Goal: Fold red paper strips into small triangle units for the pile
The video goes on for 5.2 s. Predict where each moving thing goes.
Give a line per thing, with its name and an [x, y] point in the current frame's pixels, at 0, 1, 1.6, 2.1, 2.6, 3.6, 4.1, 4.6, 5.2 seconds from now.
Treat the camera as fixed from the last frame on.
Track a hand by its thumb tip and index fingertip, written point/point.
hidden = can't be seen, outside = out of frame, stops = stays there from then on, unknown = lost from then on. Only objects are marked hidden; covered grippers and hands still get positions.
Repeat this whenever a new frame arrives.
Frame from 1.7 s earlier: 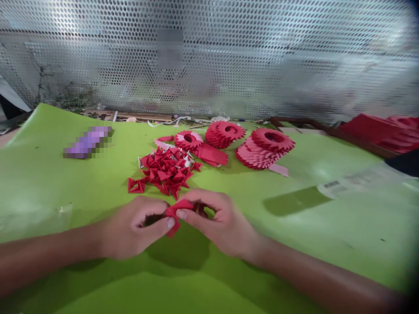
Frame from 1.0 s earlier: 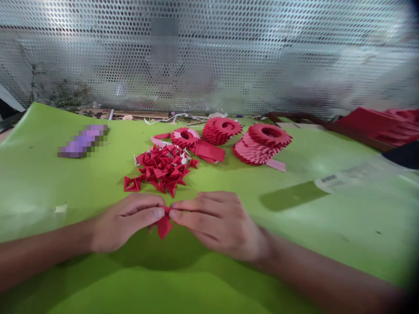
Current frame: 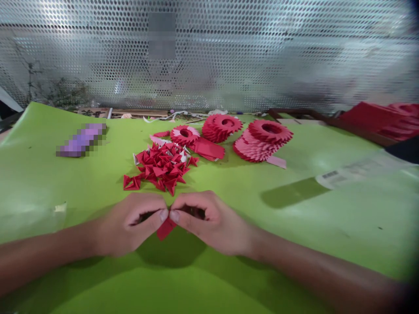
red folded paper piece: [166, 226] [167, 212] [171, 223] [172, 215] [170, 215] [171, 213] [174, 209] [176, 210] [177, 211]
left hand: [168, 210]/[153, 230] [166, 204]/[168, 208] [159, 214]/[165, 218] [160, 209]/[165, 211] [160, 212]/[165, 214] [162, 209]/[159, 205] [161, 221]/[172, 221] [161, 225]/[171, 222] [164, 221]/[162, 217]
right hand: [164, 219]/[171, 225] [181, 222]/[181, 226] [179, 238]/[175, 230] [180, 225]/[175, 224] [178, 224]/[173, 226] [173, 218]/[181, 206] [173, 217]/[172, 189] [175, 217]/[170, 207] [178, 209]/[173, 207]

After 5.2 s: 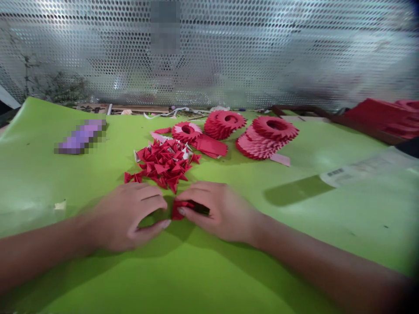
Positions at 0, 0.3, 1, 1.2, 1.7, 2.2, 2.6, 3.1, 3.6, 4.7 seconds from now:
red folded paper piece: [180, 209] [182, 205] [183, 204] [183, 216] [180, 210] [181, 237] [183, 236] [183, 233] [175, 193] [176, 204]
left hand: [167, 219]/[164, 215] [173, 209]/[169, 213] [169, 202]/[161, 213] [170, 206]/[162, 215] [169, 203]/[167, 212] [165, 225]/[161, 231] [166, 226]/[163, 232] [166, 221]/[164, 228] [166, 189]/[162, 200] [175, 203]/[158, 215]
right hand: [180, 207]/[176, 205] [177, 203]/[175, 200] [186, 181]/[182, 206] [173, 203]/[180, 214] [179, 194]/[177, 197] [97, 149]/[79, 144] [94, 152]/[78, 148] [111, 149]/[91, 136] [175, 197]/[179, 201] [171, 203]/[180, 216]

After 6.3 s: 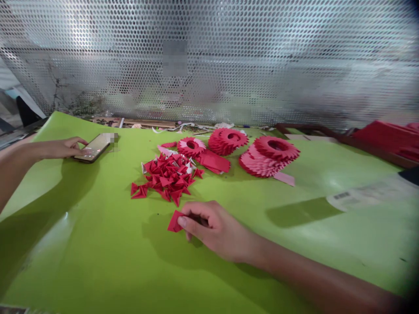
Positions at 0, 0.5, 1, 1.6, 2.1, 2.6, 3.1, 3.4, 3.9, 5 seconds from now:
red folded paper piece: [176, 222] [175, 223] [176, 223] [175, 225] [175, 225] [176, 223] [176, 223] [179, 225] [177, 214] [176, 213]
right hand: [175, 218]/[183, 234] [175, 219]/[182, 234] [174, 220]/[182, 235] [175, 221]/[182, 234] [174, 221]/[181, 234] [175, 220]/[182, 234] [176, 221]/[184, 235] [175, 224]/[181, 234] [179, 212]/[185, 233] [180, 207]/[183, 225]

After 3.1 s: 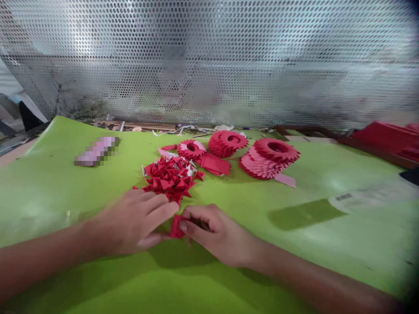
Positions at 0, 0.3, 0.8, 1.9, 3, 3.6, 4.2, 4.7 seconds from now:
red folded paper piece: [177, 227] [179, 228] [177, 218] [176, 216] [175, 225] [174, 211] [176, 211] [181, 214]
left hand: [169, 232]/[177, 213] [171, 224]/[169, 230] [171, 213]/[163, 222] [169, 213]/[163, 224] [175, 217]/[167, 227] [175, 205]/[169, 219] [173, 216]/[160, 225] [177, 225]/[172, 214]
right hand: [177, 224]/[185, 238] [175, 227]/[182, 238] [179, 215]/[186, 237] [180, 210]/[184, 228] [177, 213]/[182, 228] [179, 207]/[183, 221] [175, 212]/[185, 231] [179, 210]/[186, 227]

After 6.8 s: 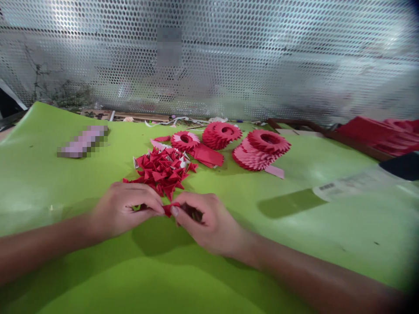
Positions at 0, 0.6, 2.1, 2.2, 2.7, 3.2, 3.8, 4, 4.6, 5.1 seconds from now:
red folded paper piece: [168, 210] [168, 210] [167, 200] [167, 199] [165, 201] [165, 199] [166, 204] [166, 205] [166, 198] [166, 198]
left hand: [166, 207]/[165, 217] [155, 206]/[161, 211] [167, 202]/[159, 213] [168, 200]/[159, 214] [168, 200]/[157, 214] [171, 200]/[160, 211] [167, 202]/[156, 219] [167, 202]/[158, 219] [166, 198]/[154, 216] [167, 203]/[155, 215]
right hand: [170, 209]/[177, 222] [170, 209]/[177, 221] [172, 199]/[166, 203] [170, 200]/[164, 201] [171, 207]/[169, 196] [169, 209]/[166, 210] [171, 210]/[166, 213] [172, 208]/[166, 215] [171, 204]/[170, 205] [169, 199]/[176, 194]

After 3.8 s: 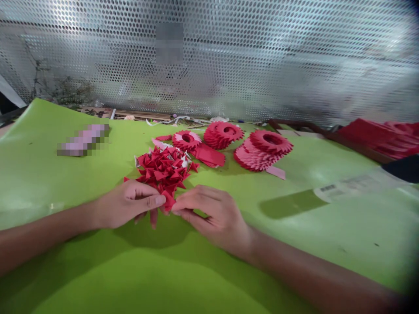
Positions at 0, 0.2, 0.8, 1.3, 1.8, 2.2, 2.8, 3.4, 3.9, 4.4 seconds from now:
left hand: [169, 202]/[157, 219] [169, 201]/[159, 218] [168, 198]/[155, 216] [169, 203]/[156, 214] [167, 200]/[150, 214] [166, 199]/[149, 216] [170, 200]/[160, 220] [172, 199]/[164, 211] [167, 200]/[162, 217] [169, 201]/[160, 217]
right hand: [174, 210]/[168, 213] [175, 208]/[169, 215] [173, 204]/[172, 205] [171, 199]/[178, 194] [171, 200]/[170, 211] [172, 204]/[167, 206] [176, 198]/[173, 202] [176, 194]/[172, 202] [170, 204]/[170, 213] [175, 197]/[178, 210]

